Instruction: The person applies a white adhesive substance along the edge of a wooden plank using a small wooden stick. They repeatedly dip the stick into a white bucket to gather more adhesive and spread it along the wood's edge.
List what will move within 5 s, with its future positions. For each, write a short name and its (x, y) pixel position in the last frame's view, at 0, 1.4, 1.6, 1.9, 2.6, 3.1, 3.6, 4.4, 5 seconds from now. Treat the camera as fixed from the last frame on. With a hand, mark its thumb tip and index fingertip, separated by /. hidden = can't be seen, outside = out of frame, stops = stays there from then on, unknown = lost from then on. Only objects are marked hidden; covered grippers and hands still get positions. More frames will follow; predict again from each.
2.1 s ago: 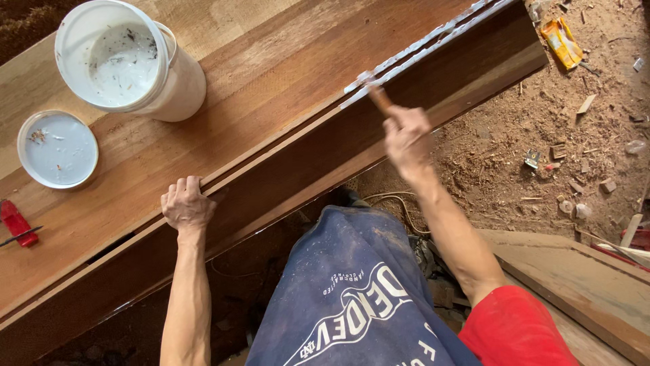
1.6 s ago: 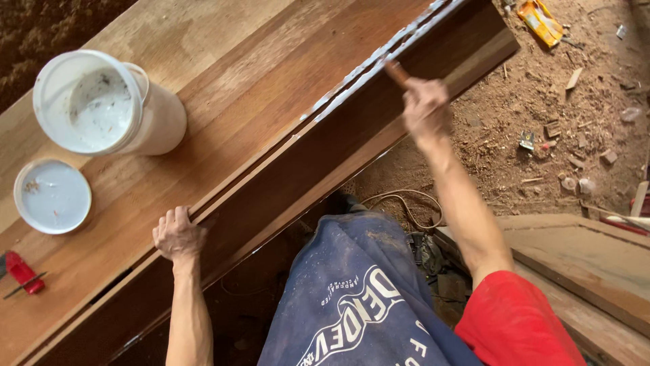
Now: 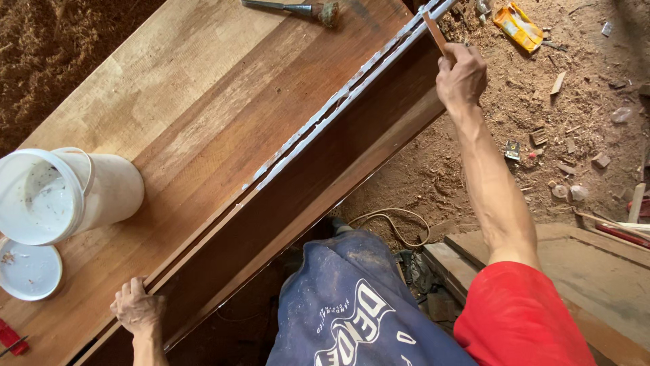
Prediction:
small wooden glue stick: (443, 46) hidden (339, 74) (266, 175) (253, 215) (99, 166) (87, 213) (277, 215) (276, 210)
pair of long wooden planks: (208, 259) (210, 252) (214, 247) (213, 248) (186, 265) (177, 298) (181, 292) (180, 277) (180, 277)
left hand: (150, 293)/(144, 282) (155, 287)/(151, 277) (152, 282)/(152, 275) (148, 280)/(150, 274) (153, 289)/(130, 283) (139, 305)/(131, 305) (139, 311)/(131, 305) (123, 305)/(121, 294) (119, 309)/(122, 297)

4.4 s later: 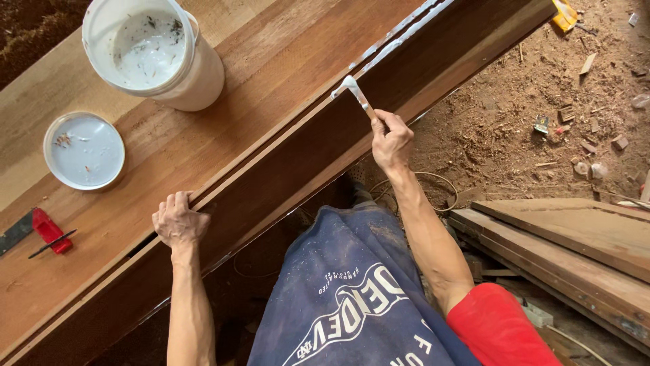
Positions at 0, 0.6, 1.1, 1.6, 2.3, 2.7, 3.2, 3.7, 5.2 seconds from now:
small wooden glue stick: (372, 113) (368, 111) (377, 96) (414, 64) (350, 116) (359, 103) (393, 90) (366, 108) (357, 135)
left hand: (189, 209)/(189, 196) (185, 211)/(189, 200) (184, 210)/(188, 200) (187, 210)/(187, 199) (189, 209)/(190, 200) (191, 213)/(191, 201) (189, 210)/(193, 204) (191, 213)/(193, 202) (197, 215)/(197, 209)
right hand: (375, 118)/(377, 112) (373, 120)/(373, 113) (380, 105)/(382, 98) (416, 75)/(418, 67) (354, 129)/(355, 119) (362, 117)/(364, 106) (393, 103)/(398, 90) (367, 124)/(369, 114) (364, 131)/(360, 127)

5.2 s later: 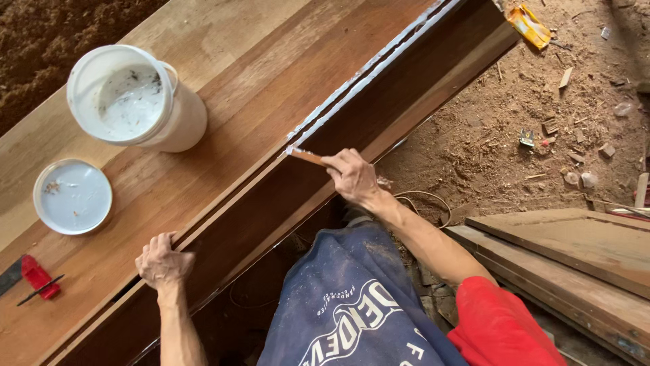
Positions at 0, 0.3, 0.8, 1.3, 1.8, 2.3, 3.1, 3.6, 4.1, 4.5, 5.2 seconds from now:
small wooden glue stick: (323, 162) (402, 75) (403, 74) (264, 178) (164, 86) (242, 139) (315, 152) (293, 169) (327, 137) (311, 160) (286, 185)
pair of long wooden planks: (226, 222) (227, 219) (233, 217) (237, 211) (230, 221) (231, 209) (234, 208) (233, 213) (235, 213) (233, 212) (218, 221)
left hand: (174, 247)/(174, 240) (183, 246)/(175, 237) (179, 247)/(179, 237) (197, 239)/(182, 228) (191, 240)/(180, 229) (188, 237)/(179, 224) (181, 237)/(182, 224) (182, 237)/(183, 227) (183, 240)/(183, 231) (182, 241)/(181, 229) (178, 246)/(175, 230)
right hand: (329, 159)/(326, 154) (405, 84)/(404, 75) (410, 83)/(406, 75) (278, 183)/(271, 176) (147, 102)/(165, 95) (254, 143)/(249, 137) (325, 162)/(326, 154) (301, 175)/(299, 166) (331, 149)/(332, 140) (318, 168)/(317, 159) (288, 196)/(289, 185)

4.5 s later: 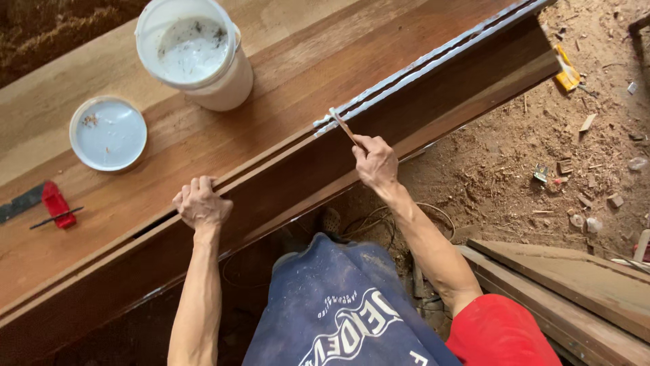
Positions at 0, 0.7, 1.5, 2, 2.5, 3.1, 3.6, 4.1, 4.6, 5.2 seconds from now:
small wooden glue stick: (351, 136) (325, 156) (307, 158) (334, 137) (344, 137) (324, 154) (345, 126) (359, 124) (297, 175) (248, 42)
pair of long wooden planks: (264, 178) (249, 183) (248, 186) (250, 184) (253, 186) (252, 185) (249, 184) (255, 186) (244, 192) (264, 190)
left hand: (211, 197)/(213, 185) (206, 201)/(207, 185) (204, 206)/(202, 189) (207, 204)/(204, 187) (203, 205)/(203, 192) (207, 203)/(205, 188) (202, 200)/(203, 188) (209, 203)/(208, 186) (207, 210)/(204, 191) (199, 219)/(196, 208)
right hand: (358, 145)/(357, 137) (325, 168)/(327, 157) (312, 168)/(312, 157) (339, 152)/(340, 140) (350, 150)/(352, 139) (323, 169)/(324, 158) (346, 138)/(347, 126) (366, 133)/(366, 123) (307, 174)/(300, 166) (235, 54)/(244, 54)

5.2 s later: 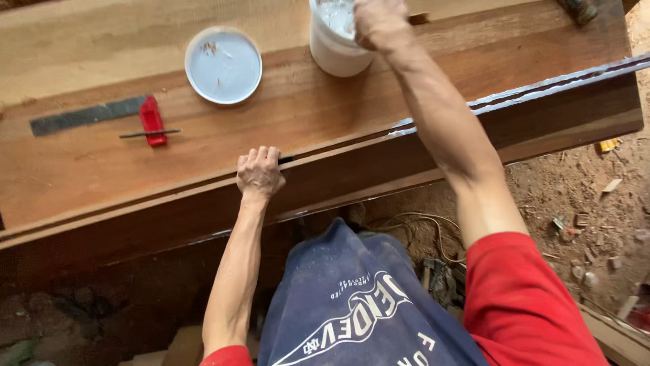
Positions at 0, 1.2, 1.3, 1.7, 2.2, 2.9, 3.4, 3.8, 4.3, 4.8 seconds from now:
small wooden glue stick: (386, 20) (407, 154) (407, 155) (395, 151) (394, 153) (436, 113) (353, 143) (414, 177) (384, 134) (383, 153)
pair of long wooden planks: (342, 163) (340, 159) (338, 158) (336, 161) (338, 160) (330, 157) (343, 163) (339, 163) (338, 164) (321, 169)
left hand: (273, 169)/(276, 158) (276, 162)/(276, 152) (283, 161)/(276, 152) (286, 161)/(278, 151) (285, 162)/(276, 152) (273, 155)/(272, 152) (271, 167)/(271, 158) (271, 167)/(272, 157) (264, 165)/(268, 157) (256, 174)/(250, 163)
right hand: (369, 27)/(375, 30) (406, 167)/(409, 162) (410, 166)/(414, 160) (397, 163)/(399, 156) (394, 166)/(398, 155) (446, 115)/(444, 113) (358, 141)/(353, 139) (420, 176)/(416, 175) (371, 141)/(379, 140) (380, 168)/(383, 149)

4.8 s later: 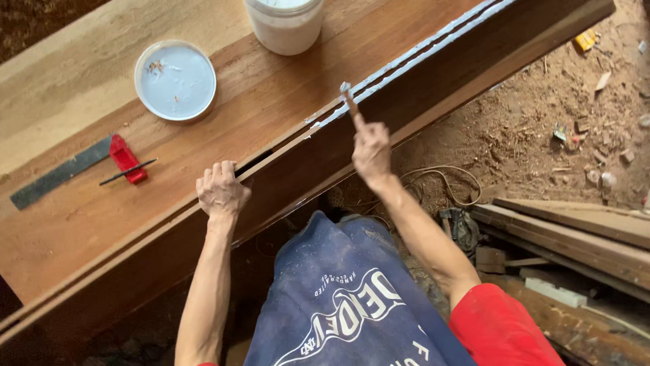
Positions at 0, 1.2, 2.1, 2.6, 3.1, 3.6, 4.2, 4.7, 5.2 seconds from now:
small wooden glue stick: (356, 116) (330, 145) (389, 105) (453, 38) (318, 117) (349, 125) (373, 117) (346, 67) (385, 21)
pair of long wooden planks: (303, 153) (302, 150) (302, 155) (317, 150) (320, 142) (306, 146) (312, 135) (338, 111) (333, 118)
left hand: (241, 177)/(231, 168) (230, 177)/(231, 168) (232, 176)/(235, 167) (239, 182)/(238, 170) (239, 181)/(237, 168) (236, 178)/(233, 164) (254, 172)/(233, 157) (255, 163)/(237, 141) (244, 172)/(235, 150)
right hand: (358, 131)/(355, 112) (338, 160)/(330, 142) (400, 115)/(390, 100) (429, 44)/(440, 43) (323, 112)/(318, 112) (358, 137)/(353, 126) (387, 123)/(379, 115) (352, 54)/(333, 71) (389, 34)/(382, 53)

